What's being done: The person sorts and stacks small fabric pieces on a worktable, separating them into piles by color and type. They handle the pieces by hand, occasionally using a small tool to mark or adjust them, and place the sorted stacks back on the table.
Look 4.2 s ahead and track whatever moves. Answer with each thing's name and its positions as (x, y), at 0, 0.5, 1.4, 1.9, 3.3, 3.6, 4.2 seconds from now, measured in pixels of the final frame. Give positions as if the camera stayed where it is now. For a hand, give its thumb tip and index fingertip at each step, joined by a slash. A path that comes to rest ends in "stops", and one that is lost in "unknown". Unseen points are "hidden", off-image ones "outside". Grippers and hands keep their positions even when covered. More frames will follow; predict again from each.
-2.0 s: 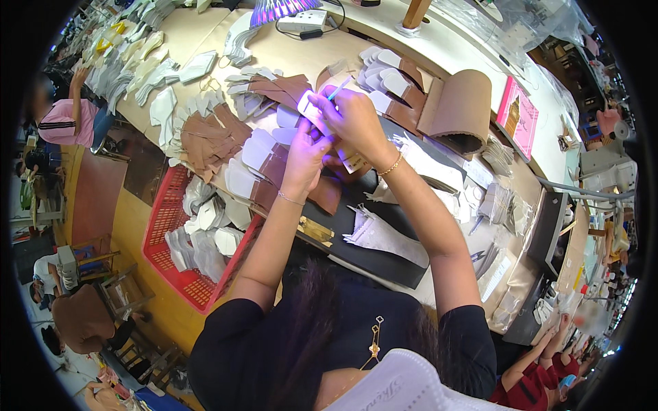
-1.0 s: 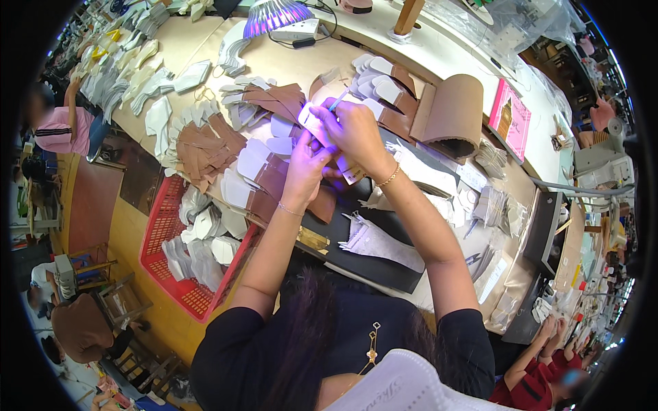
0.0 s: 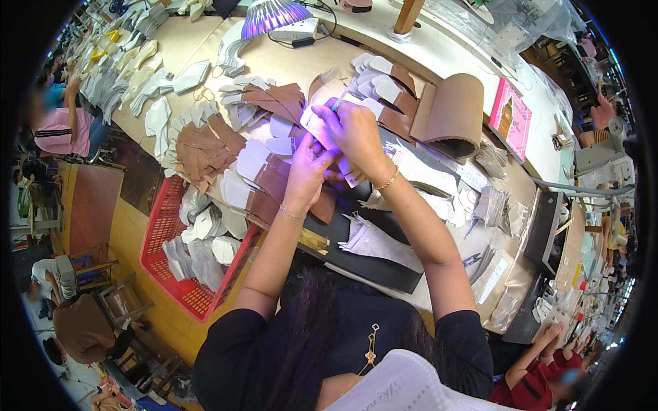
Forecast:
thin marking pen: (339, 101) (340, 100) (338, 101) (337, 101) (489, 234) (472, 279) (431, 272)
yellow slotted template: (313, 241) (313, 241) (313, 241) (313, 241) (358, 208) (385, 253) (379, 254)
cream template with holes: (330, 143) (330, 143) (330, 146) (330, 150) hidden (322, 241) (322, 241)
left hand: (336, 146)/(328, 123) (335, 148)/(329, 125) (335, 150)/(328, 125) (335, 154)/(330, 127) (359, 206)/(365, 193) (389, 269)/(400, 247) (381, 268)/(391, 245)
right hand: (317, 110)/(322, 113) (316, 110)/(323, 113) (317, 110)/(326, 115) (316, 108)/(326, 114) (482, 213)/(467, 202) (467, 262)/(455, 253) (430, 256)/(422, 249)

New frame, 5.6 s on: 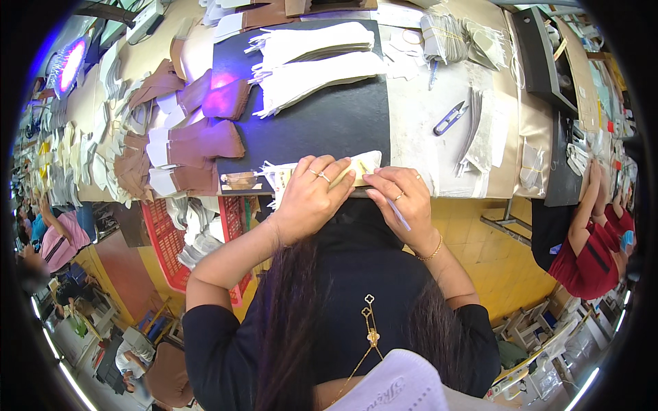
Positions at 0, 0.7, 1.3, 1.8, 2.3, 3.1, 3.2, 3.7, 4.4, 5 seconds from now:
thin marking pen: (396, 211) (422, 192) (417, 190) (417, 190) (397, 191) (411, 194) (411, 189) (423, 183) (407, 179) (435, 174)
yellow slotted template: (331, 173) (329, 171) (313, 145) (335, 173) (335, 173) (331, 178) (332, 175) (332, 174) (276, 152) (317, 165)
white fabric piece: (334, 167) (336, 170) (279, 132) stops
white fabric piece: hidden hidden (338, 169) (338, 169) (338, 169) (338, 169) (338, 169) (338, 169) (290, 145) (280, 137)
left hand: (347, 190)/(352, 173) (339, 178)/(335, 157) (320, 166)/(321, 151) (345, 190)/(351, 177) (349, 188)/(350, 175) (341, 190)/(344, 163) (341, 187)/(347, 160) (346, 189)/(354, 158) (284, 179)/(245, 123) (328, 179)/(332, 160)
right hand: (368, 191)/(370, 177) (407, 187)/(394, 163) (403, 180)/(390, 163) (396, 177)/(387, 166) (377, 184)/(381, 183) (391, 175)/(385, 166) (388, 174)/(382, 163) (406, 169)/(386, 161) (392, 167)/(370, 154) (427, 162)/(402, 147)

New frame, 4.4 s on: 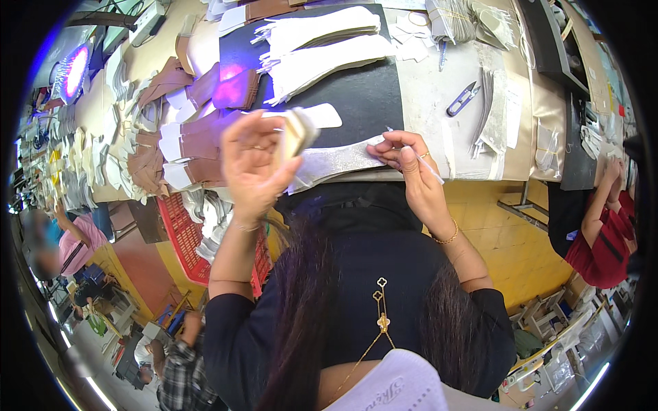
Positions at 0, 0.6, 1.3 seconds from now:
thin marking pen: (422, 160) (449, 155) (422, 174)
yellow slotted template: (289, 139) (334, 151) (341, 158)
left hand: (298, 164)/(256, 111) (343, 163)/(345, 144) (353, 171)/(358, 154)
right hand: (406, 148)/(383, 137) (441, 143)/(415, 129) (393, 162)/(390, 154)

